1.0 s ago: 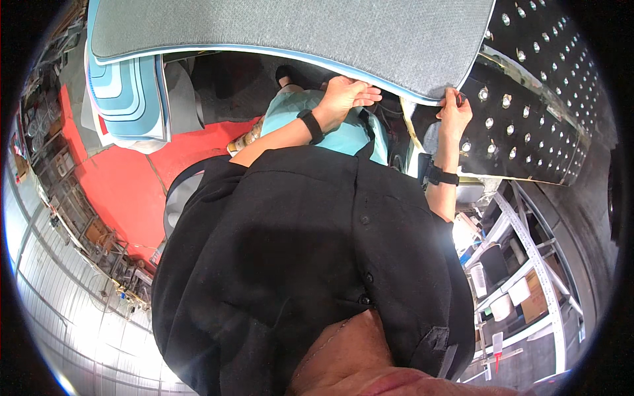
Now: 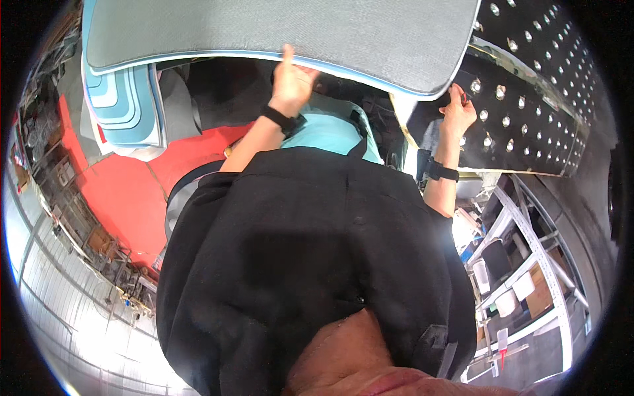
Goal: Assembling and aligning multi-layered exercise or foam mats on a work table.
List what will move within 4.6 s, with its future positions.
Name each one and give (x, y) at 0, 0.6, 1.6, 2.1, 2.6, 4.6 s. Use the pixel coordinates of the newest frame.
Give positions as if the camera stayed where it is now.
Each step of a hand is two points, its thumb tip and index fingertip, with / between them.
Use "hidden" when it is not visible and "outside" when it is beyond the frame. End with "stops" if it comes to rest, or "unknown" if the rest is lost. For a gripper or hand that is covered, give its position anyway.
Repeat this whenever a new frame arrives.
gray textured mat: (287, 28) (285, 26) outside outside outside hidden
light blue GO exercise mat: (119, 99) (119, 99) (119, 99) (119, 99) (119, 99) (101, 5)
small dark thread snips: (464, 98) (459, 80) (463, 92) hidden hidden outside
left hand: (284, 46)/(306, 52) (228, 41)/(245, 32) (178, 52)/(184, 49) (118, 57)/(124, 48) (98, 56)/(105, 47) (136, 139)/(143, 133)
right hand: (455, 87)/(453, 87) (443, 70)/(447, 80) (451, 80)/(455, 83) (472, 35)/(475, 45) (479, 15)/(489, 15) outside

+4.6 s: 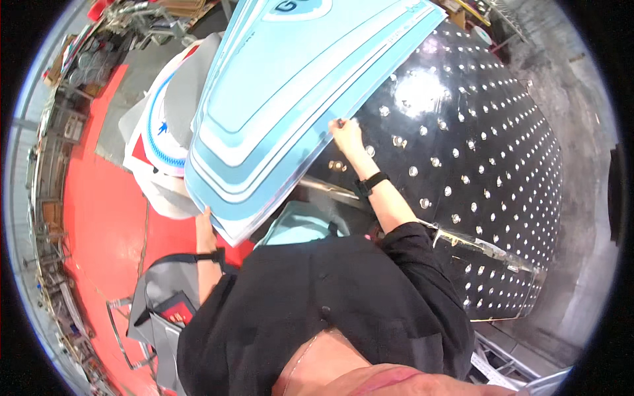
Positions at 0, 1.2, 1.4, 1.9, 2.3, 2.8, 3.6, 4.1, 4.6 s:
light blue GO exercise mat: (287, 69) (275, 58) (276, 50) (356, 107) (344, 113) (380, 117) (404, 137) (376, 118) (351, 136)
small dark thread snips: (341, 123) hidden hidden hidden hidden (450, 347) (467, 361) (475, 368) (375, 220)
left hand: (209, 206)/(213, 205) (179, 166)/(186, 160) (164, 136)/(170, 129) (209, 183)/(221, 173) (389, 179)/(396, 188) (450, 247)/(448, 256) (462, 274)/(458, 282) (443, 247)/(441, 256) (236, 190)/(245, 192)
right hand: (331, 125)/(337, 127) (253, 172)/(260, 182) (282, 116)/(290, 124) (482, 269)/(481, 252) (411, 250)/(407, 256) (453, 342)/(453, 338) (461, 379)/(451, 395) (480, 361)/(477, 361) (363, 217)/(359, 222)

